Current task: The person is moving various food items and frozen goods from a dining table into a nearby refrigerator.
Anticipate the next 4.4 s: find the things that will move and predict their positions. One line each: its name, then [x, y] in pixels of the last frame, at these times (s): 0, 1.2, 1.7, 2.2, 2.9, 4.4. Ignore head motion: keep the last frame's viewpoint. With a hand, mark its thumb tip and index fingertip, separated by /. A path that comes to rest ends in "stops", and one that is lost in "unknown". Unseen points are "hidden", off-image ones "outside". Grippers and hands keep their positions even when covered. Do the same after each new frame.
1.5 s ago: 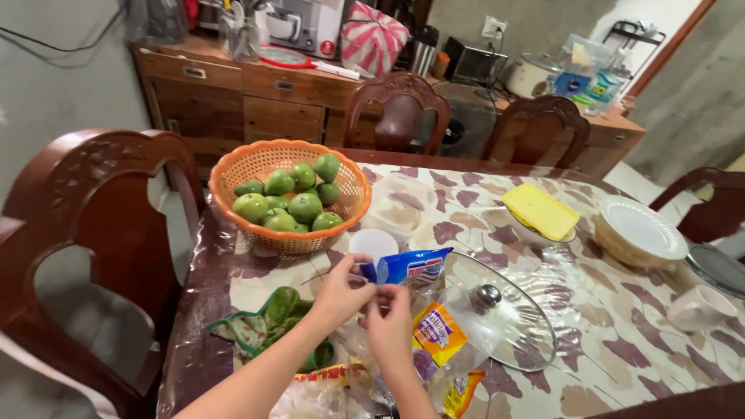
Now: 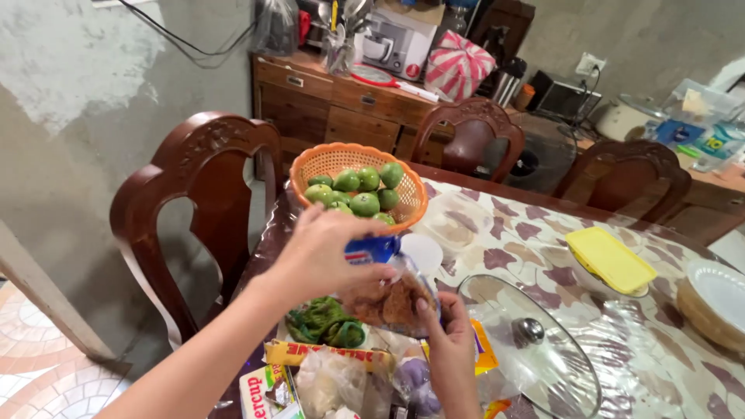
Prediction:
blue Purefoods chicken drummets bag: [390, 289] [384, 295] [388, 323] [385, 363] [355, 321] [338, 325]
left hand: [390, 277]/[384, 230] [352, 234]/[348, 185] [322, 354]/[332, 308] [296, 358]/[309, 326] [298, 357]/[292, 324] [282, 353]/[284, 317]
right hand: [426, 303]/[426, 298] [423, 321]/[421, 306] [435, 344]/[425, 319] [426, 341]/[427, 346] [391, 345]/[386, 326] [363, 370]/[358, 346]

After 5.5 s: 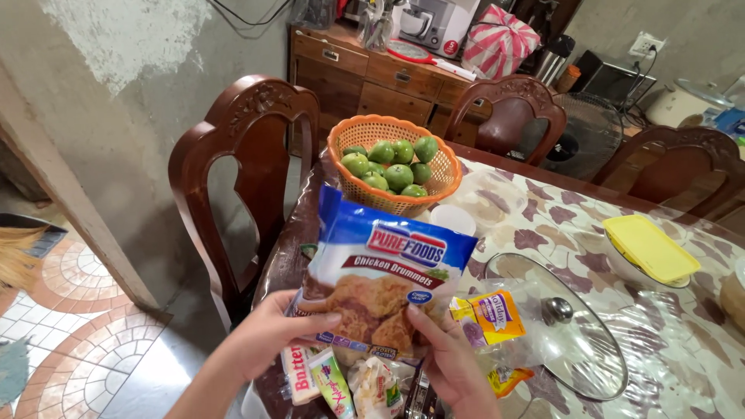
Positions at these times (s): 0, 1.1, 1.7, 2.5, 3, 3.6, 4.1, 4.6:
blue Purefoods chicken drummets bag: [382, 283] [385, 276] [383, 284] [417, 246] [398, 237] [366, 309] [360, 319] [361, 320]
left hand: [331, 316]/[337, 306] [340, 272]/[341, 277] [348, 285]/[341, 277] [368, 229]/[372, 202] [352, 235]/[353, 227] [323, 335]/[345, 323] [321, 349]/[319, 340] [317, 338]/[321, 318]
right hand: [416, 312]/[412, 296] [446, 290]/[446, 288] [450, 259]/[440, 254] [458, 217]/[457, 209] [446, 247]/[476, 177] [403, 347]/[391, 318] [385, 362]/[383, 340] [384, 359]/[387, 324]

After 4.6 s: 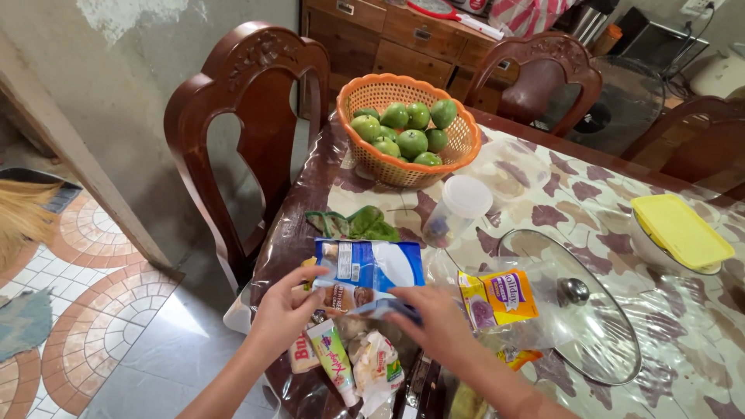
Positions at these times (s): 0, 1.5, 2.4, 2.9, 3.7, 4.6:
blue Purefoods chicken drummets bag: [368, 279] [369, 273] [380, 268] [383, 221] [317, 274] outside
left hand: [324, 294]/[328, 276] [347, 279]/[349, 270] [355, 283]/[367, 244] [359, 237]/[358, 226] [318, 319]/[333, 283] outside
right hand: [389, 317]/[393, 284] [401, 286]/[403, 280] [401, 253]/[401, 254] [399, 221]/[402, 199] [320, 185]/[356, 206] outside

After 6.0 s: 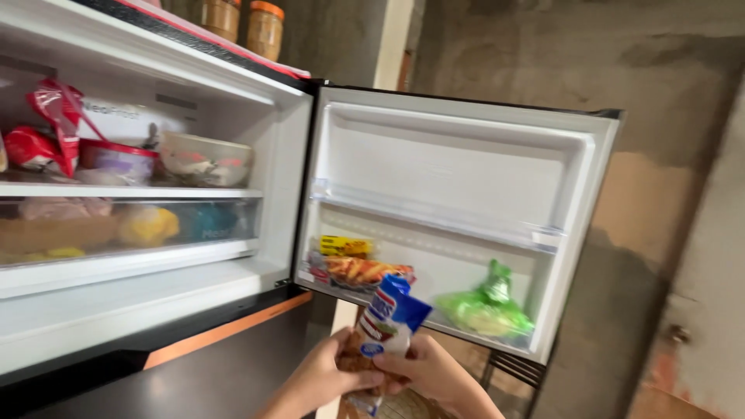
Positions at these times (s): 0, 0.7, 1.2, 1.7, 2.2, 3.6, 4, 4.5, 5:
blue Purefoods chicken drummets bag: [382, 341] [274, 244] [294, 232] [331, 242] [330, 244] [318, 234] [315, 232] [322, 234] [322, 234]
yellow mixed vegetables bag: [346, 247] [318, 239] [339, 255] [349, 254] [348, 250] [341, 252] [342, 249] [342, 250] [345, 244]
bag of frozen french fries: [363, 274] [363, 274] [363, 274] [363, 274] [363, 274] [363, 274] [343, 264] [348, 272] [339, 265]
left hand: [379, 375]/[373, 346] [289, 256]/[278, 245] [307, 237]/[302, 230] [328, 251]/[324, 240] [327, 248]/[312, 238] [305, 243]/[301, 224] [308, 246]/[318, 238] [323, 247]/[327, 245] [334, 254]/[342, 240]
right hand: [380, 361]/[375, 361] [320, 254]/[322, 233] [320, 271]/[330, 254] [336, 267]/[343, 258] [332, 259]/[333, 258] [324, 244]/[325, 245] [350, 277]/[360, 259] [351, 280]/[357, 271] [338, 263]/[341, 262]

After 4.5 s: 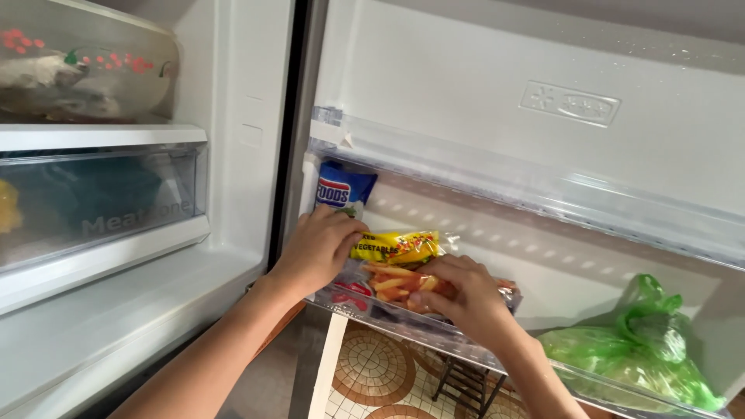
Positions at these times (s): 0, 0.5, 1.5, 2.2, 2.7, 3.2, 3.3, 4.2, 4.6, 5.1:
yellow mixed vegetables bag: [396, 247] [407, 240] [411, 250] [429, 252] [429, 252] hidden hidden hidden hidden hidden
bag of frozen french fries: [413, 291] [405, 289] [412, 287] [435, 290] [435, 290] hidden hidden hidden hidden hidden
left hand: [357, 239]/[363, 233] [383, 255]/[396, 227] [384, 245]/[384, 231] [413, 258]/[410, 222] [640, 361]/[612, 313] unknown
right hand: [413, 300]/[416, 278] [391, 273]/[394, 268] [443, 262]/[444, 247] [494, 269]/[495, 246] [723, 386]/[704, 346] unknown

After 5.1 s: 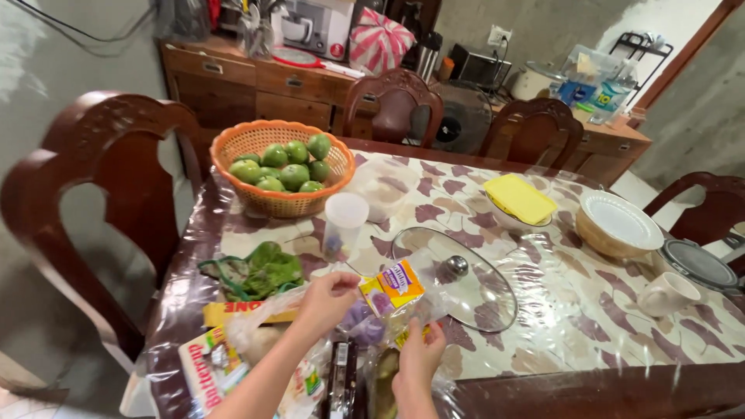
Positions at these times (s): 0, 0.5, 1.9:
clear bag of purple buns with orange label: [390, 293] [377, 277] [367, 242]
left hand: [356, 294]/[358, 282] [368, 266]/[363, 248] [330, 223]/[344, 208]
right hand: [415, 320]/[430, 323] [410, 276]/[404, 273] [419, 216]/[436, 204]

